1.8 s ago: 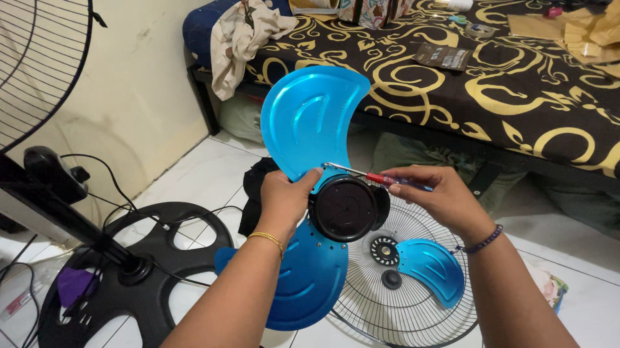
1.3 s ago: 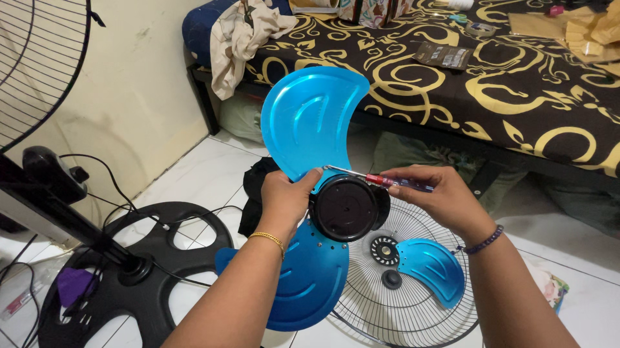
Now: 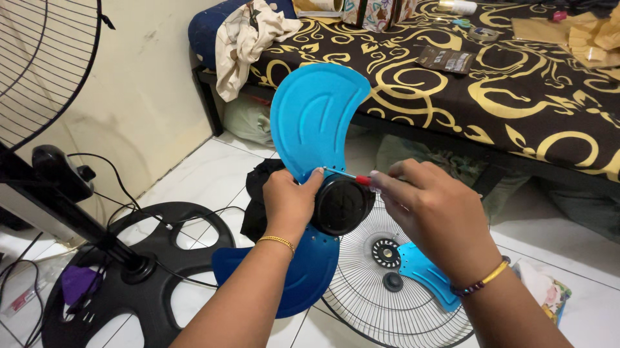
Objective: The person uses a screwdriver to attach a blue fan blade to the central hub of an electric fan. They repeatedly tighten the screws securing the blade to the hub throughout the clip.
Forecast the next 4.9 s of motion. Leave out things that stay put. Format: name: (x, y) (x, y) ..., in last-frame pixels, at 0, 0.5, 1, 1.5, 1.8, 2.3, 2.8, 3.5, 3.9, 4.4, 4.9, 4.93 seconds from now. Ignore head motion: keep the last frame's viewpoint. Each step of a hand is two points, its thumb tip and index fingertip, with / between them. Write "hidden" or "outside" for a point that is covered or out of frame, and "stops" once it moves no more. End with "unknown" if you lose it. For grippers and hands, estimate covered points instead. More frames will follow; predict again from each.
screwdriver with red and clear handle: (369, 182) (371, 187) (372, 183) (371, 180) (374, 181) (372, 180) (434, 149) (419, 238) (419, 238) (418, 240) (425, 201) (427, 194)
left hand: (320, 170)/(309, 189) (321, 167)/(313, 186) (322, 167)/(309, 192) (321, 167)/(309, 190) (322, 168)/(308, 193) (321, 169)/(308, 192) (321, 170)/(320, 178) (323, 170)/(325, 171) (322, 172)/(323, 174) (322, 174)/(322, 179) (321, 172)/(319, 176) (320, 172)/(319, 176)
right hand: (384, 196)/(375, 178) (370, 211)/(381, 184) (374, 194)/(391, 173) (380, 186)/(392, 173) (379, 197)/(388, 176) (375, 188)/(385, 177) (438, 162)/(447, 146) (420, 239)/(421, 238) (414, 239)/(419, 238) (413, 242)/(418, 239) (432, 203)/(430, 201) (435, 199)/(433, 196)

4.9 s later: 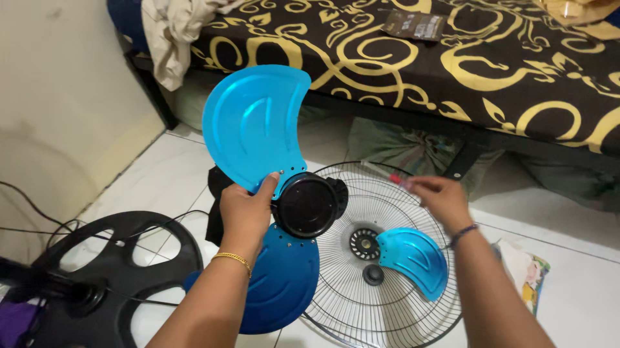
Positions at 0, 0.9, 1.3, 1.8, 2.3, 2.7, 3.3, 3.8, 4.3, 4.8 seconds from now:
blue fan blade assembly with black hub: (291, 197) (290, 199) (290, 200) (292, 199) (294, 202) (301, 204) (299, 201) (296, 199) stops
screwdriver with red and clear handle: (400, 181) (372, 174) (365, 172) (367, 167) (366, 171) (346, 178) (346, 181) (349, 182) (350, 181) (368, 162)
left hand: (276, 174)/(276, 178) (278, 173)/(278, 181) (274, 174)/(276, 175) (275, 172)/(280, 177) (278, 173)/(283, 172) (287, 174)/(290, 179) (282, 172)/(287, 177) stops
right hand: (409, 186)/(407, 183) (385, 185)/(381, 171) (378, 189)/(372, 162) (379, 186)/(375, 157) (376, 189)/(373, 162) (359, 196)/(355, 168) (361, 198)/(355, 171) (368, 202)/(359, 174) (366, 200)/(357, 173) (380, 183)/(375, 150)

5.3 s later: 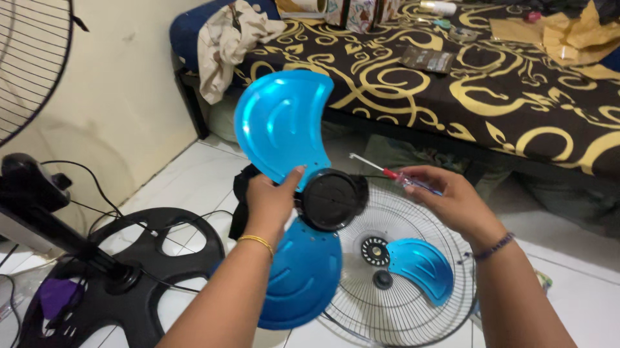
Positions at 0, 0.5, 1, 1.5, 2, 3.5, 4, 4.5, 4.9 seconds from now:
blue fan blade assembly with black hub: (312, 193) (310, 197) (310, 197) (314, 201) (313, 203) (334, 222) (310, 208) (304, 210) (302, 211)
screwdriver with red and clear handle: (395, 176) (399, 248) (386, 257) (387, 183) (378, 188) (406, 223) (391, 221) (373, 260) (363, 282)
left hand: (302, 168)/(301, 168) (299, 173)/(299, 178) (301, 176)/(302, 178) (305, 177)/(303, 180) (306, 178)/(303, 184) (332, 192)/(332, 197) (302, 183)/(299, 191) (297, 186)/(295, 197) (296, 186)/(293, 191)
right hand: (410, 191)/(403, 178) (406, 258)/(397, 246) (388, 265)/(386, 254) (392, 186)/(382, 170) (377, 174)/(355, 158) (385, 170)/(365, 192) (376, 225)/(378, 235) (363, 280)/(367, 278) (365, 287)/(366, 290)

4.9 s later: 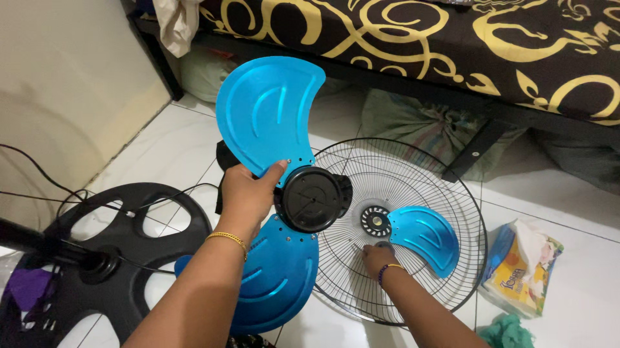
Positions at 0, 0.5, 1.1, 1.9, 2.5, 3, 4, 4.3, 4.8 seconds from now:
blue fan blade assembly with black hub: (294, 192) (293, 193) (294, 193) (313, 176) (321, 156) (319, 159) (320, 161) stops
screwdriver with red and clear handle: (365, 250) (362, 250) (366, 247) (443, 135) (421, 142) (419, 146) (413, 145) stops
left hand: (286, 162)/(284, 168) (286, 163)/(285, 170) (286, 162)/(283, 172) (299, 149)/(300, 156) (304, 128)/(301, 141) (306, 131)/(300, 149) (310, 134)/(308, 153) (304, 131)/(301, 148) (309, 134)/(307, 137)
right hand: (367, 257)/(368, 258) (370, 264)/(372, 266) (366, 251)/(370, 255) (437, 159)/(429, 137) (414, 163)/(421, 143) (423, 152)/(417, 148) (414, 150)/(411, 148) (417, 154)/(411, 140) (410, 158)/(411, 139)

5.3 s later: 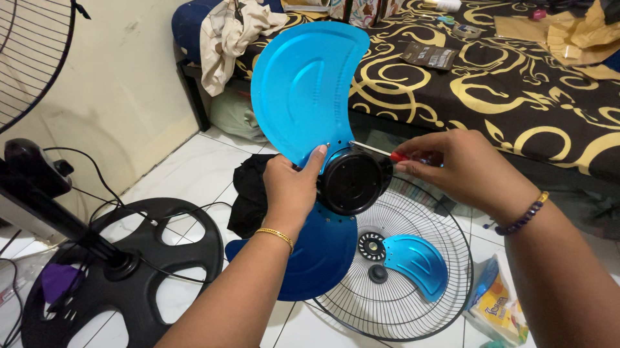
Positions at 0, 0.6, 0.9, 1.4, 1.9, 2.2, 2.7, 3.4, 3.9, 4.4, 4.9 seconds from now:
screwdriver with red and clear handle: (398, 157) (400, 156) (401, 152) (398, 157) (395, 157) (396, 155) (402, 154) (406, 151) (406, 149) (404, 138) (404, 136)
right hand: (396, 171)/(397, 157) (400, 170)/(398, 150) (400, 167)/(398, 148) (396, 173)/(394, 151) (397, 167)/(392, 155) (400, 166)/(390, 151) (405, 167)/(390, 146) (408, 164)/(394, 144) (408, 160)/(395, 142) (413, 147)/(393, 133) (417, 143)/(393, 132)

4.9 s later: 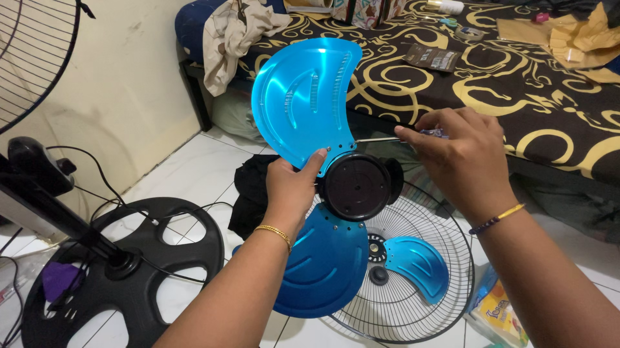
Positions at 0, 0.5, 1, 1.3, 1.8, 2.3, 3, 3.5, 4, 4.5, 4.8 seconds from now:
screwdriver with red and clear handle: (406, 138) (400, 162) (398, 165) (412, 170) (418, 168) (418, 169) (413, 174) stops
left hand: (324, 152)/(326, 151) (322, 151)/(322, 151) (327, 153)/(319, 171) (325, 153)/(318, 165) (325, 153)/(323, 154) (327, 154)/(325, 158) (329, 155)/(325, 163) (330, 155)/(324, 174) (330, 155)/(322, 176) (329, 154)/(326, 165) (328, 153)/(326, 159)
right hand: (419, 145)/(395, 134) (406, 167)/(393, 152) (403, 167)/(393, 168) (410, 180)/(400, 170) (423, 160)/(400, 167) (424, 163)/(401, 167) (413, 172)/(396, 170) (413, 172)/(395, 171) (415, 164)/(395, 166) stops

